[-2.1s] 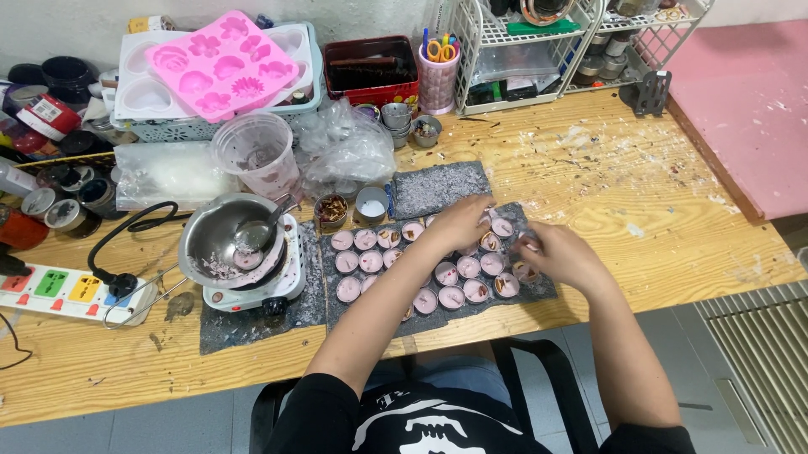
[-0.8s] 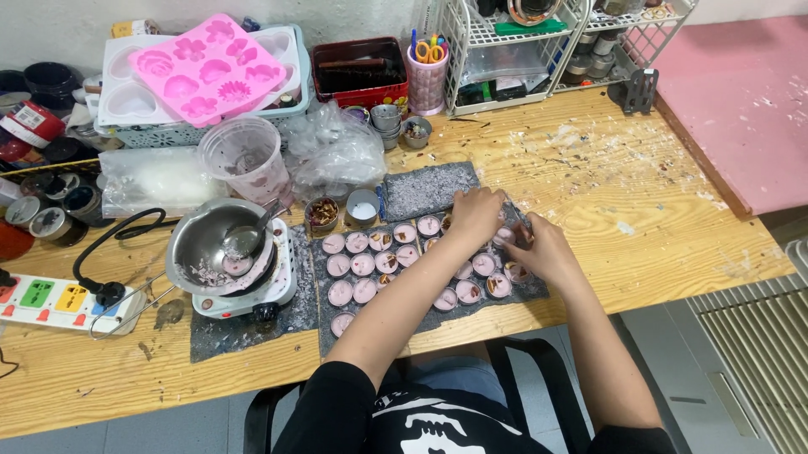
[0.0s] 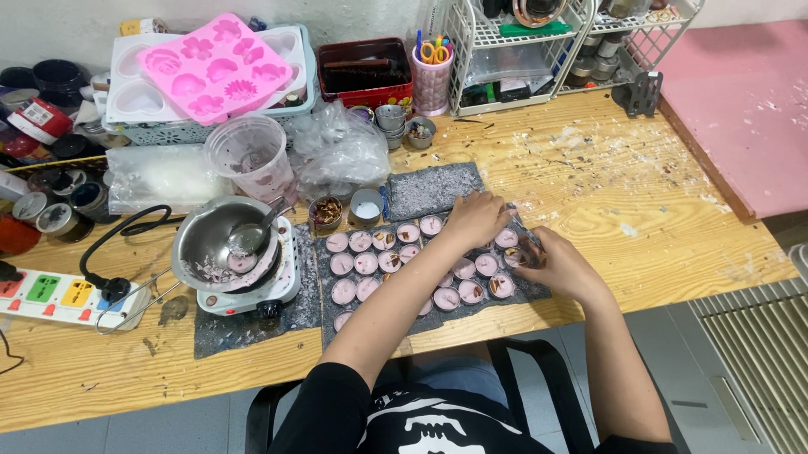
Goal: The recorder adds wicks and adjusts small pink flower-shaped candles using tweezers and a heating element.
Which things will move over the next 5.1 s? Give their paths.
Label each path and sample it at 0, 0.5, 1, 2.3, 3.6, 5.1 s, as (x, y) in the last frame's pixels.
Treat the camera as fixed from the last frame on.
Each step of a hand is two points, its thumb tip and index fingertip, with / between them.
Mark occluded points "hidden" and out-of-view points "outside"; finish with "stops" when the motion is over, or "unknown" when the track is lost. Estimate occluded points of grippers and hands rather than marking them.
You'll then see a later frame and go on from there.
metal tweezers: (529, 242) (536, 219) (452, 215) (402, 223) (400, 213) (347, 197)
pink tealight candle with petals: (384, 237) (384, 237) (384, 237) (387, 238) (372, 210) (395, 239)
left hand: (509, 216)/(497, 214) (469, 201)/(465, 201) (382, 241)/(386, 223) (379, 253)/(377, 209) (380, 227)/(368, 193) (400, 257)/(395, 223)
right hand: (515, 274)/(528, 246) (516, 248)/(538, 250) (445, 224)/(448, 206) (401, 247)/(397, 226) (417, 222)/(415, 207) (362, 203)/(367, 196)

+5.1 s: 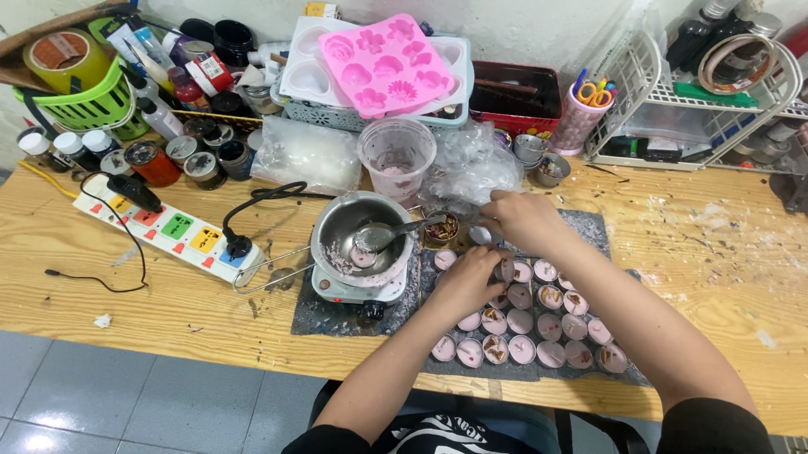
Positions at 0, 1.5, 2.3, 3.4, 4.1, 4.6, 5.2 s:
metal tweezers: (467, 216) (512, 248) (458, 214) (535, 252) (525, 265) (556, 249) (538, 253)
pink tealight candle with petals: (502, 270) (490, 240) (501, 262) (494, 271) (504, 271) stops
pink tealight candle with petals: (499, 299) (499, 299) (499, 299) (499, 299) (502, 295) (506, 268) (508, 252)
left hand: (503, 290)/(508, 255) (498, 253)/(482, 230) (508, 278)/(500, 245) (488, 281)/(496, 258) (503, 316)/(484, 281) (508, 288)/(496, 253) (515, 266)/(495, 240)
right hand: (482, 226)/(487, 220) (523, 258)/(527, 256) (468, 219)/(483, 214) (547, 265)/(550, 260) (531, 275)/(536, 278) (559, 261)/(555, 247) (554, 266)/(550, 254)

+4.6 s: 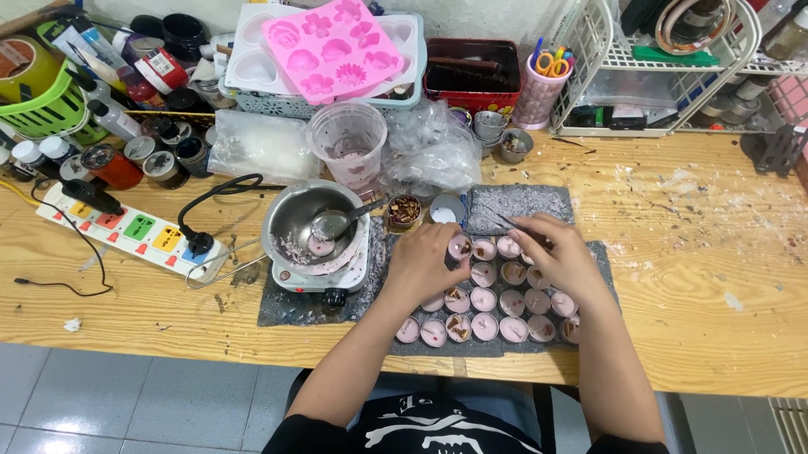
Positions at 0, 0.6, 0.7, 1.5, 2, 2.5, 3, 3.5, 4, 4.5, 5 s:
metal tweezers: (510, 224) (491, 230) (492, 231) (497, 228) (421, 202) (452, 196) (526, 218) (523, 226) (524, 229) (519, 241) (513, 253)
pink tealight candle with petals: (460, 247) (456, 231) (457, 230) (468, 250) (476, 272) (465, 269) (463, 279) stops
pink tealight candle with petals: (457, 299) (457, 299) (457, 299) (457, 299) (457, 299) (457, 299) (457, 299) (457, 299) (464, 302) (461, 286) (479, 268)
left hand: (466, 268)/(454, 234) (469, 245)/(448, 220) (470, 244)/(447, 220) (478, 261)/(456, 241) (477, 294)/(474, 258) (469, 288)/(473, 253) (464, 286)/(473, 266) (460, 304)/(450, 291) (458, 300)/(453, 296) (460, 293)/(452, 285) (461, 266)/(448, 260)
right hand: (513, 236)/(509, 223) (506, 241)/(504, 231) (504, 242)/(503, 231) (508, 238)/(503, 230) (432, 211)/(439, 205) (462, 207)/(463, 194) (523, 229)/(525, 213) (521, 236)/(520, 223) (519, 238)/(519, 224) (519, 238)/(521, 249) (482, 284)/(512, 267)

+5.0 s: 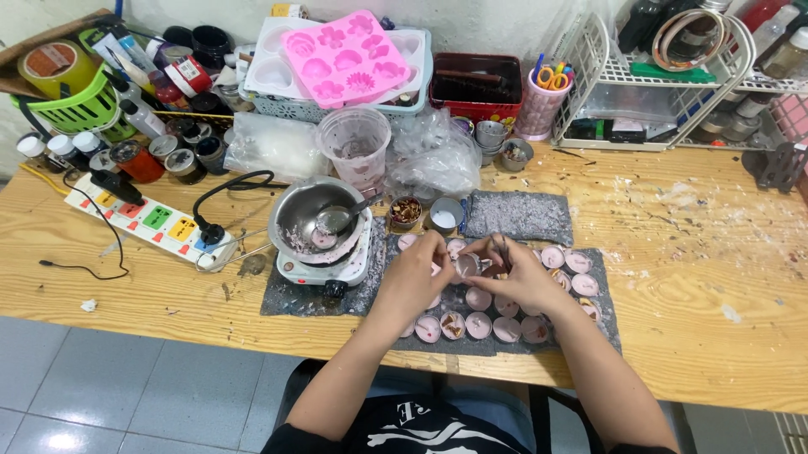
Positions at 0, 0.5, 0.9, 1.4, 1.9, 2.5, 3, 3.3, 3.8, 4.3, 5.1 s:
metal tweezers: (501, 251) (505, 240) (470, 268) (470, 275) (501, 246) (490, 247) (478, 248) (472, 232) (429, 200) (470, 210) (460, 220)
pink tealight candle with petals: (468, 265) (475, 260) (459, 284) (453, 297) stops
pink tealight candle with petals: (452, 325) (452, 325) (452, 325) (451, 324) (451, 296) (456, 244) (449, 249) (448, 242) (454, 252) (435, 237) (432, 236)
left hand: (451, 262)/(439, 256) (402, 218)/(404, 208) (440, 264)/(438, 256) (452, 341)/(432, 308) (457, 316)/(441, 288) (457, 258)/(446, 230) (456, 262)/(440, 235) (453, 261)/(432, 234) (451, 272)/(445, 240) (439, 253)/(424, 226) (439, 249)/(415, 227)
right hand: (471, 280)/(500, 264) (475, 276)/(508, 259) (462, 303)/(460, 275) (463, 304)/(467, 281) (488, 253)/(497, 260) (486, 254)/(486, 238) (482, 253)/(479, 242) (485, 243)/(484, 234) (437, 208)/(437, 198) (465, 221)/(469, 208) (466, 226)/(469, 218)

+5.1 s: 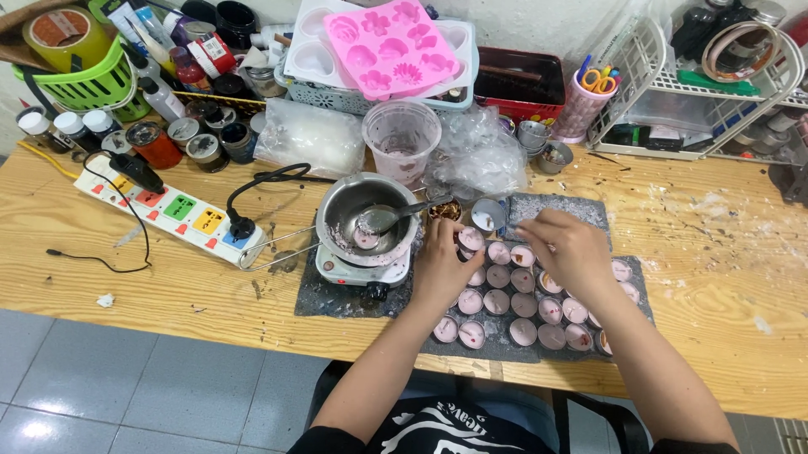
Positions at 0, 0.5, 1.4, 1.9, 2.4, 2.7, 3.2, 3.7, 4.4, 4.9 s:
metal tweezers: (513, 227) (450, 200) (515, 213) (571, 243) (534, 246) (535, 239) (532, 239) (545, 242) (529, 245) (523, 243)
pink tealight candle with petals: (470, 240) (490, 255) (505, 327) (496, 332) stops
pink tealight candle with petals: (521, 255) (521, 255) (521, 255) (521, 255) (524, 256) (522, 252) (525, 250) (522, 239) (503, 230) (505, 231)
left hand: (481, 254)/(457, 230) (493, 276)/(478, 246) (499, 348)/(513, 316) (487, 352)/(502, 320) (498, 338)/(505, 294) (517, 301)/(508, 279) (511, 274)/(504, 252) (517, 261)/(519, 221) (506, 248)/(503, 215) (513, 247)/(501, 217)
right hand: (520, 234)/(522, 226) (471, 213)/(468, 203) (519, 226)/(512, 205) (560, 255)/(561, 238) (535, 271)/(530, 246) (533, 267)/(532, 237) (535, 268)/(531, 239) (527, 260)/(527, 228) (535, 258)/(533, 242) (532, 255)/(528, 245)

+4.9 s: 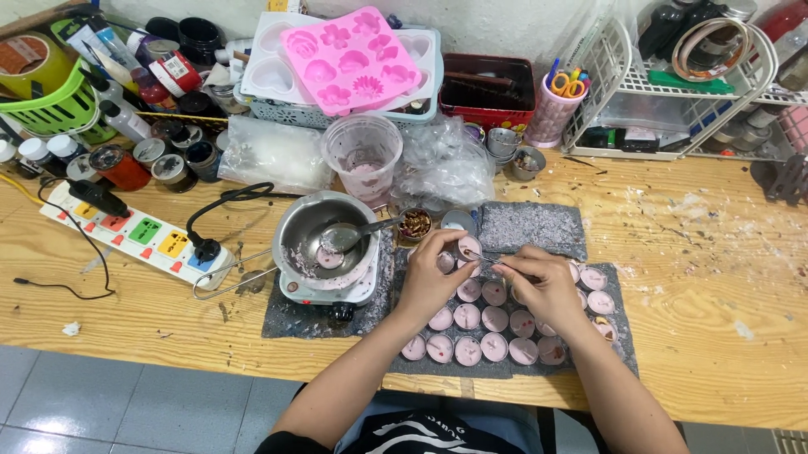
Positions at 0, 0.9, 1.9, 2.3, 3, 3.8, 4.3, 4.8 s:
metal tweezers: (490, 259) (437, 214) (472, 213) (560, 234) (580, 243) (579, 244) (532, 251) (535, 249)
pink tealight candle with petals: (468, 248) (480, 276) (475, 272) (488, 270) (523, 268) (523, 268) hidden hidden
pink tealight candle with petals: (527, 295) (527, 295) (527, 295) (527, 295) (527, 295) (525, 258) (517, 261) (517, 260)
left hand: (478, 264)/(465, 234) (485, 301)/(489, 266) (481, 292)/(484, 252) (487, 286)/(497, 252) (504, 278)/(517, 255) (517, 263)/(516, 259) (506, 275)/(505, 265) (506, 269)/(507, 247)
right hand: (499, 271)/(495, 261) (451, 227)/(448, 212) (476, 227)/(484, 212) (549, 240)/(551, 229) (567, 250)/(569, 234) (569, 251)/(569, 234) (517, 275)/(514, 249) (516, 275)/(514, 248)

